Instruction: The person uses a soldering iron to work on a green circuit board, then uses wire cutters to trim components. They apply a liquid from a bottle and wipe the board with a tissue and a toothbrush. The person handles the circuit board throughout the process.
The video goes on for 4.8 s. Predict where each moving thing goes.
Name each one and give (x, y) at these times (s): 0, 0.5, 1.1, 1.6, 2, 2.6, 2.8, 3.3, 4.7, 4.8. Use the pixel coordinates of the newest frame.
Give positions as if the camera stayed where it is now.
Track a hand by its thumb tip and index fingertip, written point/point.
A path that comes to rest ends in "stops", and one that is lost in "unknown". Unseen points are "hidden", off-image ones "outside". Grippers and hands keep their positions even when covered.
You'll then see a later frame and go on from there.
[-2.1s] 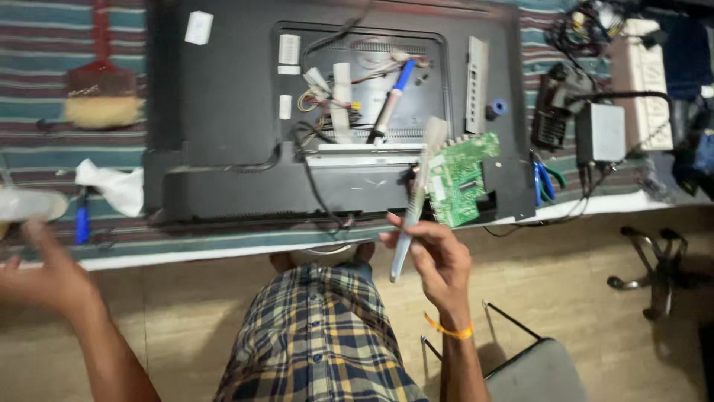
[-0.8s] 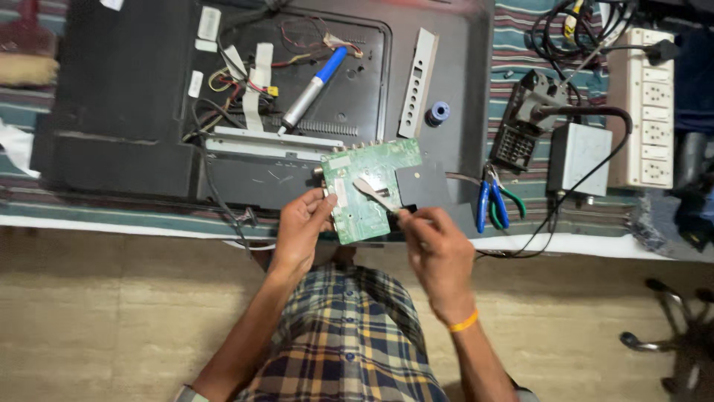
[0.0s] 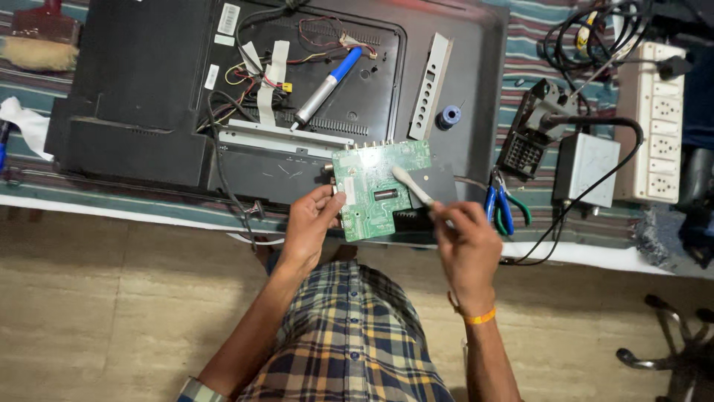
white toothbrush: (428, 201) (403, 212) (401, 202) (440, 190) (456, 180) (452, 185) (445, 184) (426, 225) (443, 201) (445, 201)
white tissue: (27, 126) (27, 126) (27, 126) (27, 126) (27, 126) outside (172, 102) (378, 237) (393, 229) (392, 230)
left hand: (343, 196)/(351, 189) (344, 194)/(350, 189) (347, 195)/(351, 189) (348, 193)/(355, 185) (260, 163)/(258, 157) outside (143, 115)/(162, 127) (331, 237)/(330, 203) (369, 236)/(359, 220) (378, 237)/(369, 216)
right hand: (420, 216)/(429, 218) (418, 214)/(424, 218) (413, 205)/(420, 207) (441, 204)/(447, 200) (455, 193)/(463, 184) (446, 200)/(460, 186) (391, 192)/(399, 169) (390, 244)/(386, 232) (416, 221)/(417, 212) (418, 217)/(419, 209)

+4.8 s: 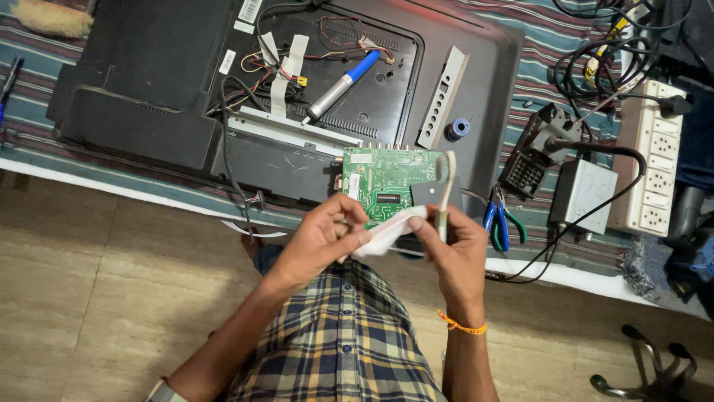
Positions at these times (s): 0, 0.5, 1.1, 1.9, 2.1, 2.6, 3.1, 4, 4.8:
white toothbrush: (443, 209) (444, 200) (426, 202) (153, 292) (157, 309) (136, 266) (266, 220) (284, 244) (121, 267)
white tissue: (388, 231) (395, 229) (383, 183) (377, 183) stops
translucent plastic squeeze bottle: outside outside outside outside outside (73, 101) (440, 230) (435, 246) (16, 79)
left hand: (374, 237)/(367, 216) (393, 247)/(387, 226) (365, 216)/(362, 185) (135, 280)/(163, 275) (143, 300)/(167, 291) (125, 253)/(150, 249) (267, 208)/(285, 219) (288, 230)/(304, 241) (102, 262)/(128, 243)
right hand: (415, 222)/(416, 213) (417, 228)/(417, 220) (415, 217)/(426, 195) (54, 145)/(48, 105) outside (67, 120)/(76, 66) (424, 234)/(454, 209) (419, 251)/(448, 227) (18, 102)/(6, 54)

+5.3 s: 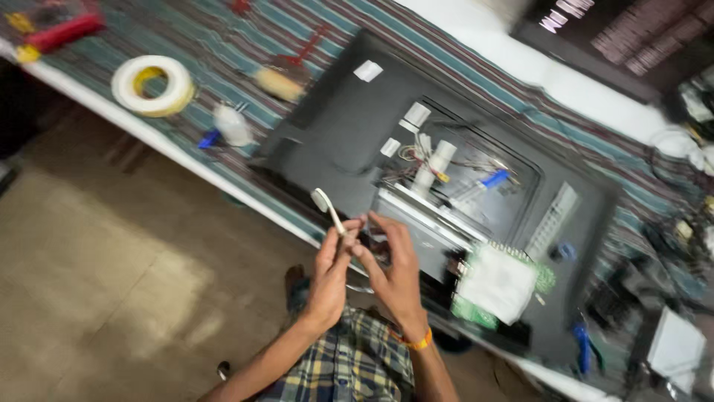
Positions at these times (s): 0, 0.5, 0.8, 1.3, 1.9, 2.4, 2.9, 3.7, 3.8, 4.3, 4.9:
white toothbrush: (341, 232) (514, 329) (500, 318) (493, 320) (497, 325) (502, 313) (497, 320) (498, 323) (504, 325) (497, 318) (466, 293)
white tissue: (499, 284) (499, 284) (499, 284) (494, 286) (487, 295) (486, 293) (489, 286) (493, 295) (494, 297) (486, 298) (489, 279)
left hand: (349, 238)/(359, 224) (443, 267)/(434, 244) (441, 273)/(444, 272) (441, 276)/(445, 275) (437, 270)/(443, 268) stops
right hand: (353, 248)/(367, 215) (511, 344)/(523, 327) (506, 336)/(511, 324) (503, 333)/(509, 324) (499, 330)/(504, 325) (508, 326)/(513, 318) (501, 330)/(504, 328) (503, 334)/(507, 326) (503, 336)/(506, 324) (499, 327)/(503, 318) (460, 309)/(476, 294)

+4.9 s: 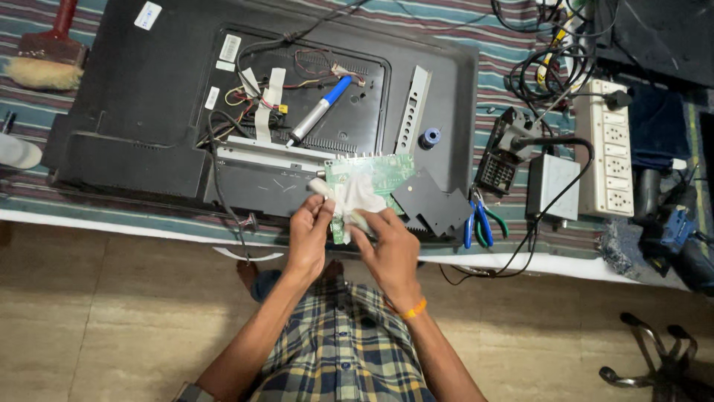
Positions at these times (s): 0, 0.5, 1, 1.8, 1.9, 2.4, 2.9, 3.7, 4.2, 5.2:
white toothbrush: (353, 214) (403, 171) (349, 220) (348, 215) (350, 206) (352, 201) (535, 173) (516, 197) (346, 209) (353, 201)
white tissue: (359, 192) (363, 197) (361, 178) (364, 175) (362, 170) (365, 176) (466, 159) (456, 201) (385, 184) (381, 180)
right hand: (351, 232)/(363, 211) (394, 198)/(396, 190) (348, 226)/(357, 184) (349, 222)/(357, 179) (351, 216)/(361, 178) (365, 206)/(370, 194) (497, 171)/(495, 173) (486, 205)/(488, 207) (361, 222)/(362, 184) (372, 227)/(367, 184)

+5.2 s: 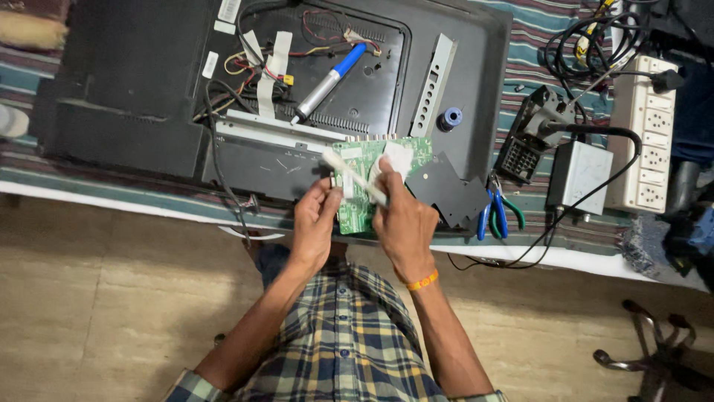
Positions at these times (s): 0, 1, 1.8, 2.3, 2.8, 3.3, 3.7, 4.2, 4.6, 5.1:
white toothbrush: (363, 183) (350, 197) (373, 213) (364, 208) (355, 212) (389, 218) (369, 206) (386, 185) (381, 173) (380, 211)
white tissue: (394, 162) (391, 166) (395, 180) (393, 181) (389, 183) (402, 191) (399, 181) (413, 173) (407, 161) (394, 187)
right hand: (381, 211)/(378, 165) (378, 210)/(377, 162) (404, 217)/(390, 184) (388, 220)/(385, 177) (382, 219)/(381, 173) (406, 231)/(407, 192) (393, 217)/(393, 177) (399, 207)/(401, 165) (401, 208)/(405, 164) (403, 219)/(401, 184)

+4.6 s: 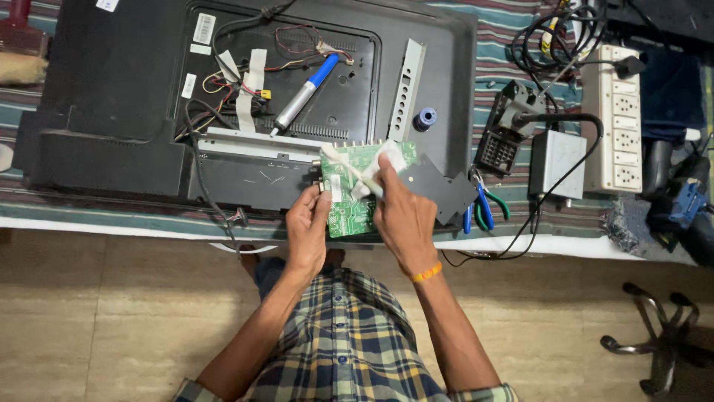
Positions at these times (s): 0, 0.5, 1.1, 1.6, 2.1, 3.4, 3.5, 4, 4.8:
green circuit board: (366, 185) (364, 182) (364, 181) (366, 184) (367, 184) (364, 181) (362, 182) (349, 181) (359, 184)
white toothbrush: (360, 176) (362, 214) (562, 242) (599, 269) (595, 229) (581, 209) stops
white tissue: (385, 163) (375, 189) (479, 241) (534, 247) (556, 216) stops
black plastic insulating sheet: (435, 190) (434, 187) (433, 186) (435, 191) (435, 189) (423, 203) (418, 202) (404, 202) (377, 196)
left hand: (329, 197)/(336, 189) (327, 195)/(331, 183) (323, 190)/(333, 183) (324, 198)/(331, 187) (326, 196)/(332, 186) (320, 189)/(324, 175) (319, 189)/(325, 177) (306, 187)/(312, 175) (343, 210)/(317, 173)
right hand: (386, 210)/(384, 166) (389, 220)/(383, 186) (513, 234)/(511, 237) (570, 249)/(564, 255) (598, 213)/(593, 214) (438, 206)/(444, 185) (439, 210)/(441, 196) (428, 219)/(427, 204) (388, 210)/(412, 175)

